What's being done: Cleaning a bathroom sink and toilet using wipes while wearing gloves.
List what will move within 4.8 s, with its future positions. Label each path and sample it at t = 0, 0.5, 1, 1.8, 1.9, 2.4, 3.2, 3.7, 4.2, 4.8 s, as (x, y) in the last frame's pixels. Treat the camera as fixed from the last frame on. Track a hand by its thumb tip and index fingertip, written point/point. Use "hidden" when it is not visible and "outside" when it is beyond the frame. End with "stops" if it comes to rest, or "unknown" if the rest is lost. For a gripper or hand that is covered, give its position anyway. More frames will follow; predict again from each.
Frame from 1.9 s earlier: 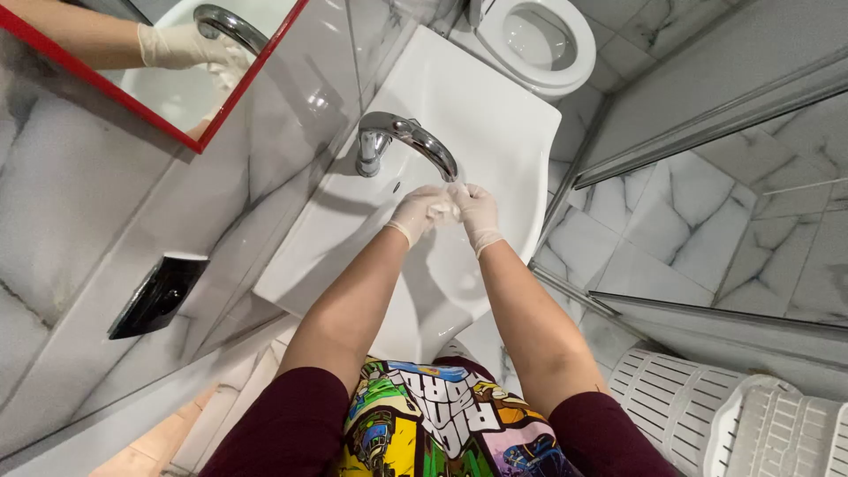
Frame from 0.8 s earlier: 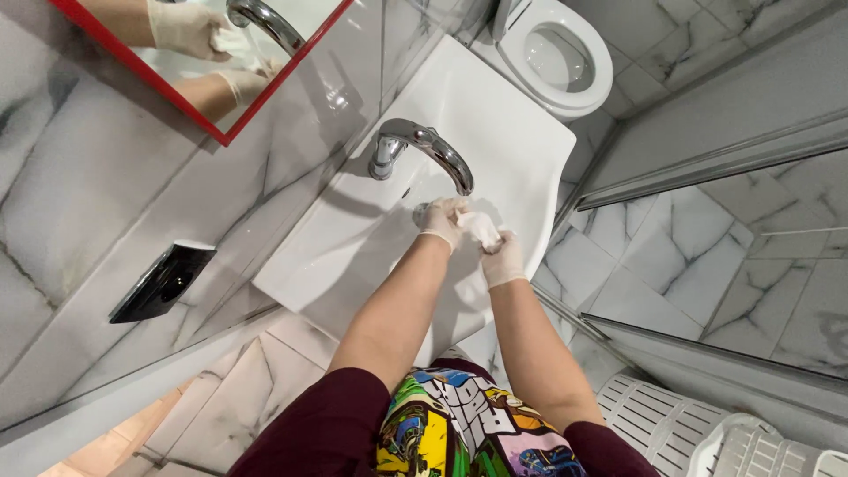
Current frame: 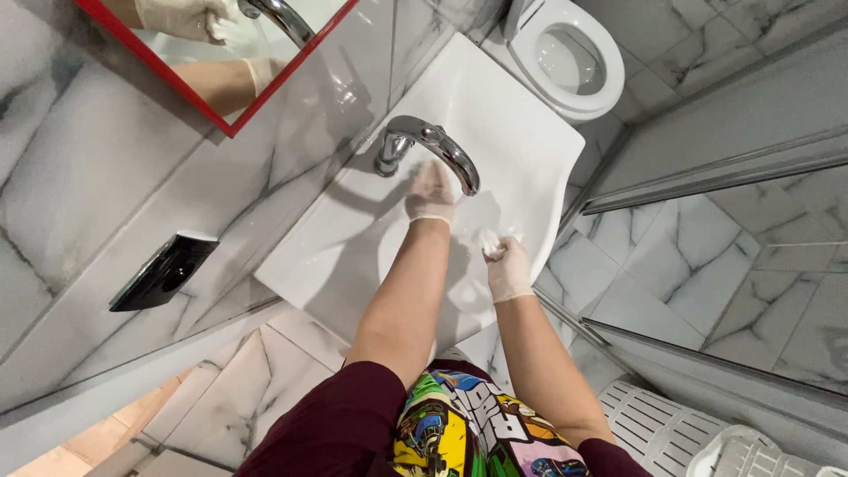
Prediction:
white wipe: (490, 244) (503, 263) (493, 268) (502, 276) (502, 277) (500, 276) (497, 277) (498, 279) (500, 286) (458, 252)
left hand: (421, 181)/(433, 164) (396, 179)/(406, 157) (432, 195)/(446, 181) (426, 153)/(424, 134) (426, 163)/(437, 139) (430, 181)/(439, 168) (350, 170)/(357, 175) (414, 203)/(429, 198) (377, 183)/(385, 176) (420, 237)/(429, 235)
right hand: (502, 238)/(508, 232) (511, 259)/(517, 251) (502, 264)/(508, 256) (513, 273)/(519, 263) (513, 274)/(519, 263) (515, 274)/(521, 266) (511, 275)/(517, 267) (509, 277)/(515, 270) (511, 283)/(516, 278) (469, 247)/(467, 241)

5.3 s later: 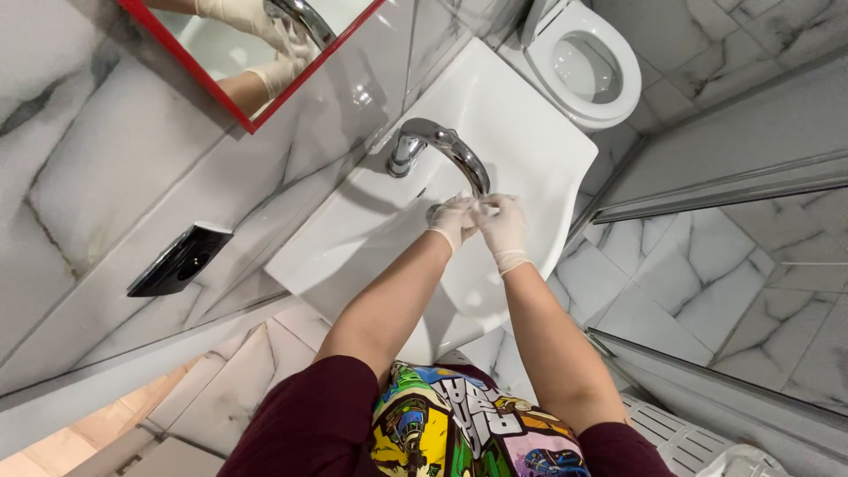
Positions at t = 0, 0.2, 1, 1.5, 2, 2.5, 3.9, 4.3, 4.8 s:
white wipe: (474, 209) (477, 205) (451, 214) (441, 228) (450, 239) (449, 275) (432, 307) (418, 305) (422, 301)
left hand: (469, 198)/(470, 195) (481, 196)/(479, 190) (460, 198)/(455, 206) (450, 208)/(445, 234) (457, 225)/(450, 236) (449, 266)/(461, 258) (427, 286)/(424, 287) (416, 267)/(404, 272) (417, 274)/(408, 280)
right hand: (475, 209)/(485, 201) (479, 191)/(482, 175) (481, 202)/(482, 183) (476, 270)/(475, 257) (460, 280)/(461, 264) (453, 276)/(455, 274) (446, 296)/(451, 290) (429, 306)/(430, 301) (460, 288)/(461, 289)

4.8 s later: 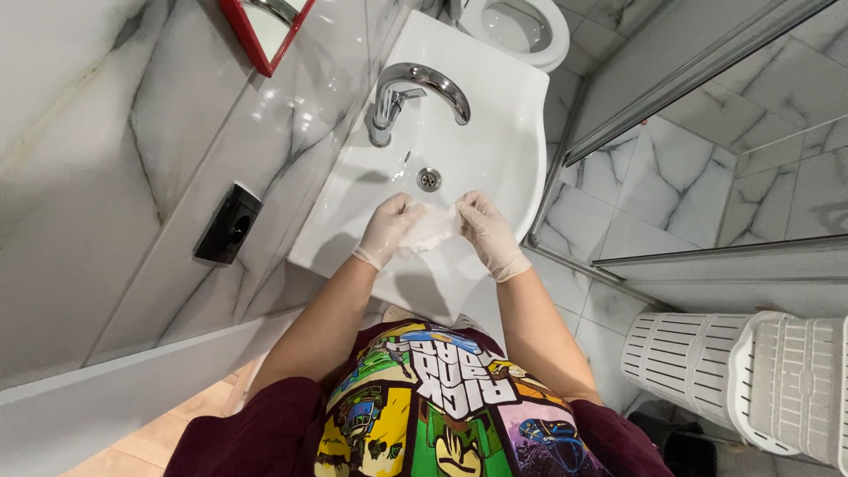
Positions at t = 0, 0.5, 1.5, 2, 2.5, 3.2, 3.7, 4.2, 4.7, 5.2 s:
white wipe: (432, 229) (421, 236) (376, 265) (328, 223) (327, 195) (357, 165) (424, 180) (389, 145) (382, 100) (400, 70)
left hand: (420, 209)/(414, 217) (401, 197)/(404, 195) (347, 244)/(309, 221) (364, 223)/(314, 212) (367, 198)/(333, 174) (367, 158)/(360, 129) (422, 173)/(424, 156) (413, 154)/(401, 123) (422, 107)/(411, 112) (434, 76)/(407, 51)
right hand: (461, 204)/(462, 205) (435, 244)/(431, 238) (407, 246)/(405, 245) (430, 240)/(432, 230) (444, 230)/(442, 223) (452, 220)/(449, 216) (461, 218)/(457, 213) (482, 220)/(476, 215) (484, 219)/(478, 217) (501, 189)/(500, 184)

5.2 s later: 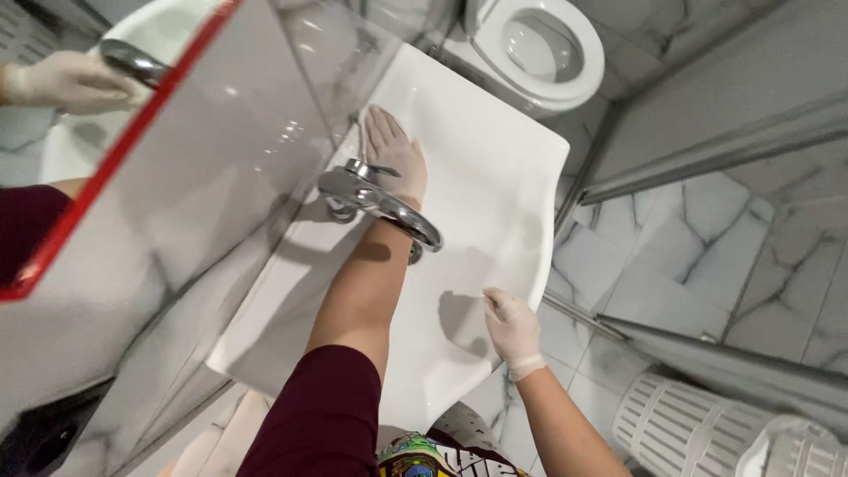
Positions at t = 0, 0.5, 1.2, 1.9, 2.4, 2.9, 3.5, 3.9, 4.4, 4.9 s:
white wipe: (371, 133) (389, 84) (430, 94) (503, 120) (543, 164) (505, 231) (427, 160) (464, 163) (470, 252) (358, 280)
left hand: (416, 141)/(382, 108) (410, 86)/(400, 60) (448, 92)/(457, 73) (522, 139)/(536, 121) (544, 190)/(568, 185) (504, 254)/(520, 242) (432, 176)/(428, 153) (493, 178)/(475, 143) (467, 288)/(484, 253) (391, 308)/(388, 270)
right hand: (486, 301)/(486, 292) (488, 297)/(488, 293) (489, 298)/(488, 293) (489, 302)/(488, 297) (489, 310)/(488, 301) (489, 308)/(488, 304) (495, 302)/(497, 291) (528, 232)/(566, 198) (488, 257)/(493, 215) (429, 351)/(440, 314)

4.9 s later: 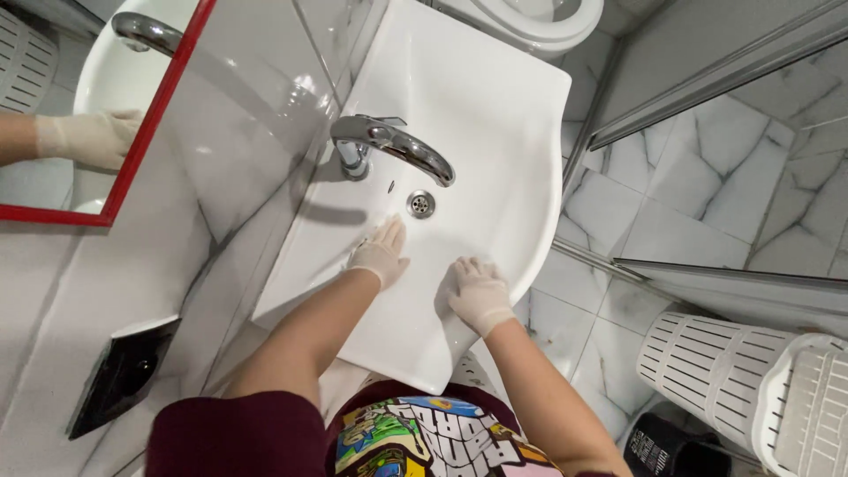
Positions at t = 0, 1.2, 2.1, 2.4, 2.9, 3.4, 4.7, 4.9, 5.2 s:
white wipe: (376, 238) (439, 151) (430, 208) (420, 203) (422, 231) (418, 204) (508, 216) (462, 302) (370, 255)
left hand: (410, 262)/(403, 227) (467, 177)/(452, 143) (456, 226)/(447, 194) (441, 230)/(428, 197) (426, 217)/(424, 206) (437, 231)/(430, 206) (518, 258)/(527, 220) (447, 325)/(457, 313) (400, 267)/(397, 251)
right hand: (450, 295)/(457, 261) (474, 278)/(473, 281) (473, 279)/(474, 284) (474, 278)/(476, 285) (476, 280)/(478, 286) (477, 280)/(478, 287) (477, 282)/(503, 249) (481, 287)/(504, 255) (478, 285)/(497, 253)

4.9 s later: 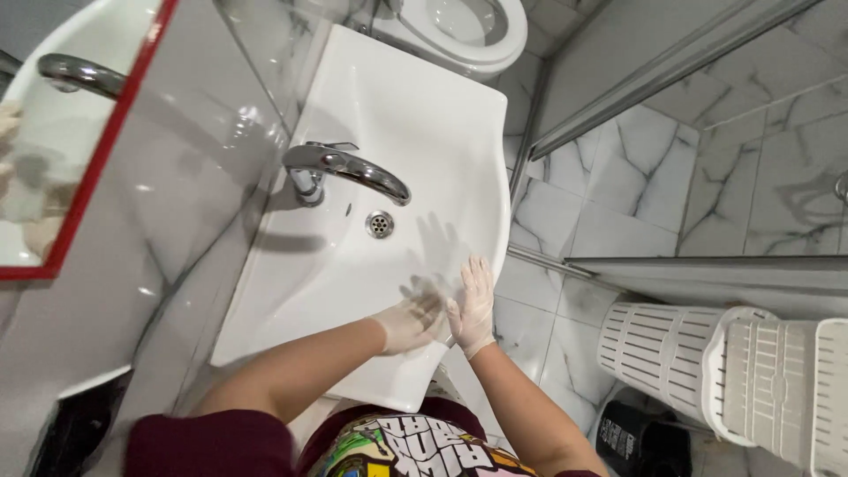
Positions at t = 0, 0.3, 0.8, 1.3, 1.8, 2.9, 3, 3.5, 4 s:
white wipe: (429, 313) (332, 276) (362, 203) (362, 285) (395, 240) (391, 205) (400, 210) (379, 223) (399, 225)
left hand: (416, 337)/(425, 324) (364, 285)/(359, 268) (392, 202)/(377, 172) (373, 301)/(361, 284) (374, 230)/(384, 225) (411, 181)/(399, 196) (414, 196)/(403, 202) (370, 216)/(372, 217) (404, 214)/(398, 220)
right hand: (446, 295)/(465, 262) (443, 294)/(458, 261) (441, 285)/(451, 250) (339, 141)/(341, 120) (336, 146)/(343, 137) (422, 203)/(409, 209) (422, 197)/(400, 204) (379, 196)/(375, 202) (417, 234)/(426, 247)

